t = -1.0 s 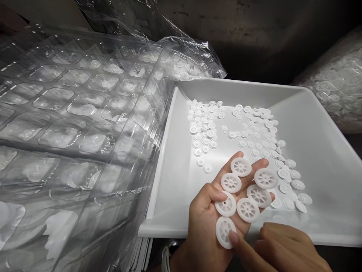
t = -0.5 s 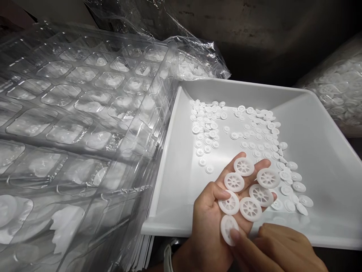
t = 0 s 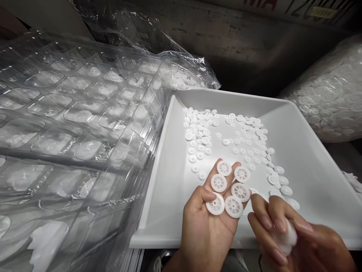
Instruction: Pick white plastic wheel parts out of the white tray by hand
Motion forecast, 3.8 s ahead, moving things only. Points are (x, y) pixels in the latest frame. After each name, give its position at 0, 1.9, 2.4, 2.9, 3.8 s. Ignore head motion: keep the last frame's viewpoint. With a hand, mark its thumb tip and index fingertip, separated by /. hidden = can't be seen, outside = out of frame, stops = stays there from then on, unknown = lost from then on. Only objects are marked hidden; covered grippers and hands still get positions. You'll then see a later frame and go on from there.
handful of white plastic wheels: (229, 189) (225, 188) (226, 183) (274, 208) (251, 209)
left hand: (219, 191)/(222, 164) (213, 187)/(223, 162) (214, 184)/(218, 157) (265, 218)/(273, 172) (234, 195)/(203, 164)

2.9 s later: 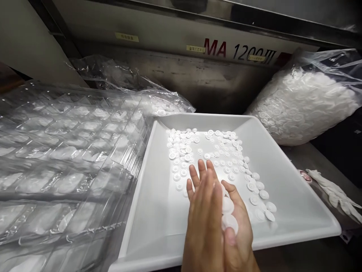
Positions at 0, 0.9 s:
handful of white plastic wheels: (227, 212) (215, 217)
left hand: (223, 223)/(218, 183) (199, 206)/(178, 183)
right hand: (227, 181)/(214, 168) (224, 185)/(223, 197)

